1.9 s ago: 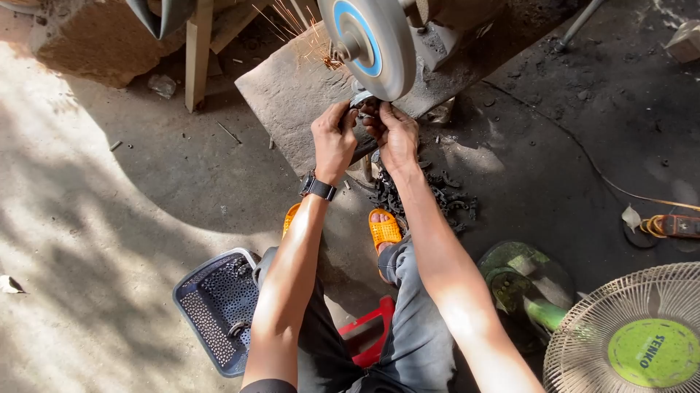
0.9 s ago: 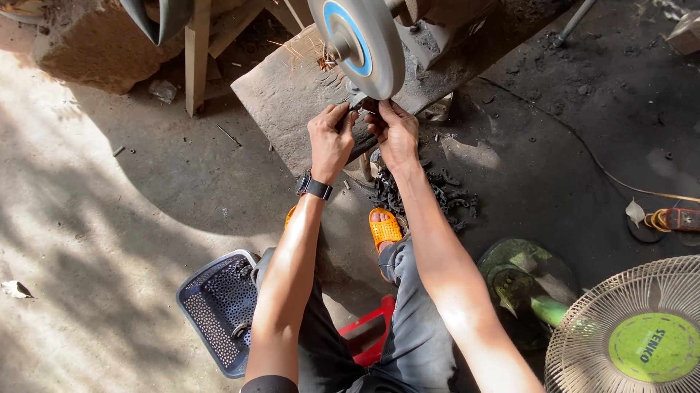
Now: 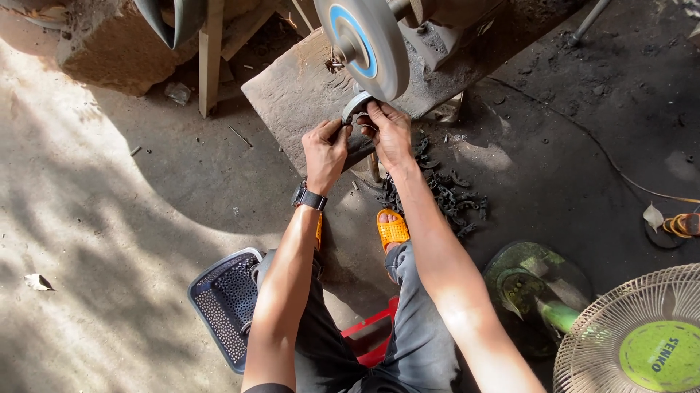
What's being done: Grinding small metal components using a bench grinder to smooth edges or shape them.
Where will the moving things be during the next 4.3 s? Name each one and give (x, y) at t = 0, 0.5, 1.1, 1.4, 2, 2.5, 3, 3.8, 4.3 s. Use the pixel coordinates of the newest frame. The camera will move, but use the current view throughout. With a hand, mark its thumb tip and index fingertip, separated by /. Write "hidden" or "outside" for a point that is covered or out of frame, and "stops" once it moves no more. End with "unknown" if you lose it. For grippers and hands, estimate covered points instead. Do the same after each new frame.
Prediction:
curved metal brake shoe: (357, 104) (355, 103) (360, 105) (348, 108) (390, 107) (368, 110) (369, 110) (361, 115) (266, 186)
left hand: (349, 128)/(350, 127) (347, 125)/(349, 127) (351, 121)/(354, 121) (335, 125)/(336, 123) (373, 111)/(379, 117) (363, 131)/(369, 131) (350, 120)/(356, 114) (344, 136)/(344, 129) (272, 216)/(276, 204)
right hand: (373, 103)/(367, 101) (372, 102)/(366, 99) (378, 102)/(372, 100) (362, 109)/(356, 106) (405, 107)/(397, 110) (383, 104)/(378, 106) (386, 110)/(379, 111) (374, 111)/(368, 113) (333, 159)/(331, 163)

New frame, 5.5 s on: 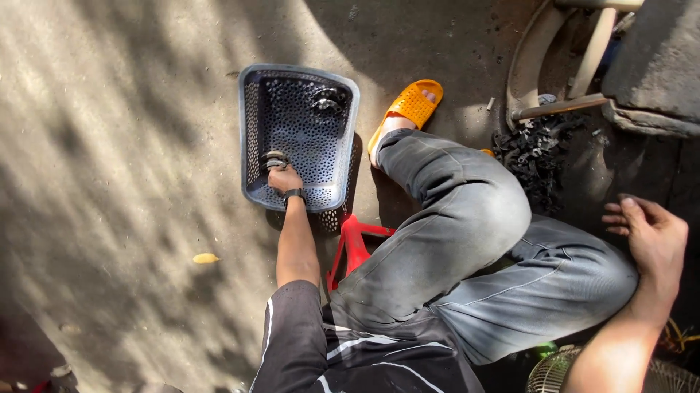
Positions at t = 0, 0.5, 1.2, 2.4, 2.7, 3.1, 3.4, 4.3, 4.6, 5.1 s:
curved metal brake shoe: (276, 162) (289, 171) hidden hidden hidden hidden hidden hidden hidden hidden
curved metal brake shoe: hidden hidden (568, 189) outside outside outside outside outside outside outside
left hand: (288, 166)/(286, 167) (295, 177)/(289, 181) (431, 133)/(424, 129) outside outside outside outside outside outside outside
right hand: (626, 199)/(618, 199) (674, 216)/(663, 214) (561, 190)/(565, 188) outside outside outside outside outside outside outside

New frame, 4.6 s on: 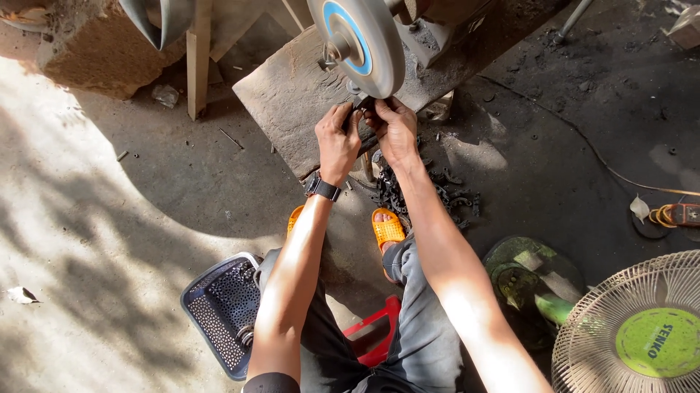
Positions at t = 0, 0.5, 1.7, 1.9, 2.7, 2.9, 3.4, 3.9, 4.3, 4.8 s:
curved metal brake shoe: (362, 103) (368, 103) (351, 106) (359, 107) (348, 107) (356, 108) (364, 109) (378, 98) (376, 100) (384, 101)
left hand: (357, 110)/(358, 110) (365, 107)/(366, 105) (346, 126)/(346, 126) (356, 128)/(357, 127) (342, 129)/(342, 126) (348, 126)/(350, 124) (356, 124)/(353, 115) (365, 99)/(367, 100) (363, 100)/(367, 100) (372, 104)/(373, 104)
right hand: (377, 98)/(375, 96) (383, 96)/(381, 95) (356, 105)/(356, 104) (366, 105)/(367, 105) (354, 107)/(353, 109) (362, 107)/(361, 105) (376, 107)/(376, 105) (391, 99)/(389, 97) (390, 97)/(387, 97) (398, 98)/(395, 98)

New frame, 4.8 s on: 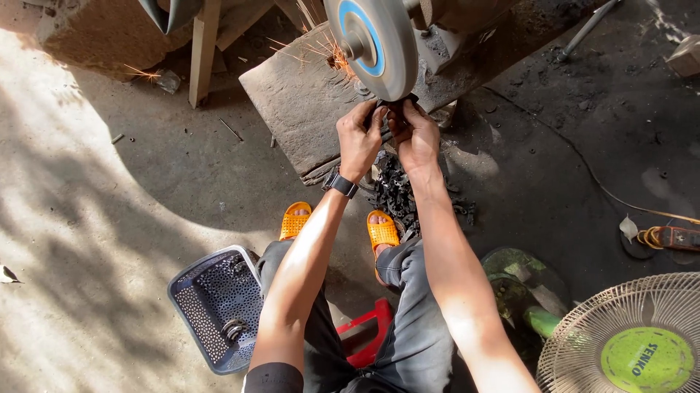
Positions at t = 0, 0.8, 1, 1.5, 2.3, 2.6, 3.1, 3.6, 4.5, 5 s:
curved metal brake shoe: (394, 104) (384, 102) (374, 103) (373, 101) (361, 104) (367, 115) (405, 102) (377, 108) (381, 111) (363, 135)
left hand: (382, 106)/(383, 105) (371, 100)/(374, 100) (361, 109)/(363, 109) (361, 111)/(363, 109) (349, 121)/(351, 116) (352, 129)/(354, 123) (387, 108)/(391, 113) (370, 129)/(378, 133) (367, 124)/(368, 115) (356, 160)/(355, 159)
right hand: (408, 102)/(404, 102) (397, 98)/(393, 98) (385, 104)/(384, 104) (385, 105)/(382, 104) (371, 106)/(370, 103) (376, 116)/(374, 108) (417, 106)/(409, 109) (389, 102)/(385, 106) (391, 104)/(387, 103) (364, 122)/(359, 123)

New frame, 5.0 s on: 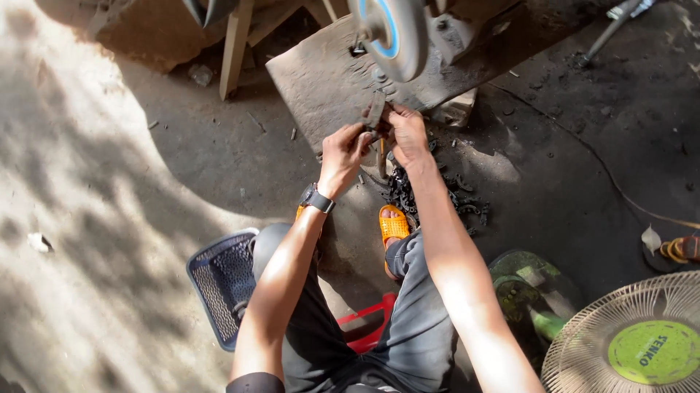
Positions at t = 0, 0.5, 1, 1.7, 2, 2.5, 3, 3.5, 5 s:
curved metal brake shoe: (375, 112) (129, 241) (200, 267) (208, 253) (221, 251) stops
curved metal brake shoe: hidden hidden hidden hidden hidden (446, 256) (448, 248) (467, 148) (389, 85)
left hand: (368, 134)/(367, 134) (178, 242)/(174, 234) (224, 264)/(223, 267) (226, 257)/(224, 260) (226, 256)/(219, 257) (293, 223)/(287, 220) (344, 165)/(348, 165) (451, 172)/(449, 153) (382, 85)/(381, 83)
right hand: (377, 101)/(372, 102) (345, 171)/(342, 169) (388, 186)/(394, 190) (403, 180)/(404, 181) (449, 194)/(449, 192) (445, 257)/(448, 254) (453, 250)/(450, 251) (490, 140)/(481, 156) (406, 81)/(406, 81)

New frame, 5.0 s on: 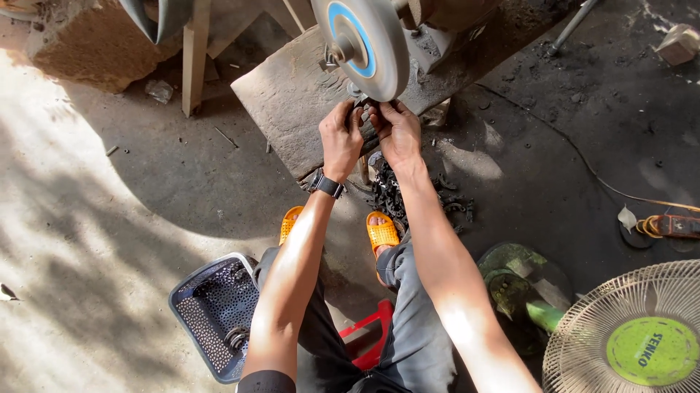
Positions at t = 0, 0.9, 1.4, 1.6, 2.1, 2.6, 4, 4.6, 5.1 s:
left hand: (358, 107)/(357, 105) (349, 107)/(352, 106) (355, 109)/(356, 107) (338, 116)/(339, 113) (362, 102)/(365, 101) (352, 113)/(352, 113) (365, 107)/(369, 106) (358, 111)/(362, 108) (358, 113)/(359, 116)
right hand: (383, 98)/(382, 98) (377, 102)/(376, 100) (381, 104)/(381, 102) (364, 109)/(365, 105) (390, 96)/(389, 95) (373, 100)/(375, 97) (391, 97)/(390, 95) (383, 100)/(381, 99) (379, 97)/(377, 95)

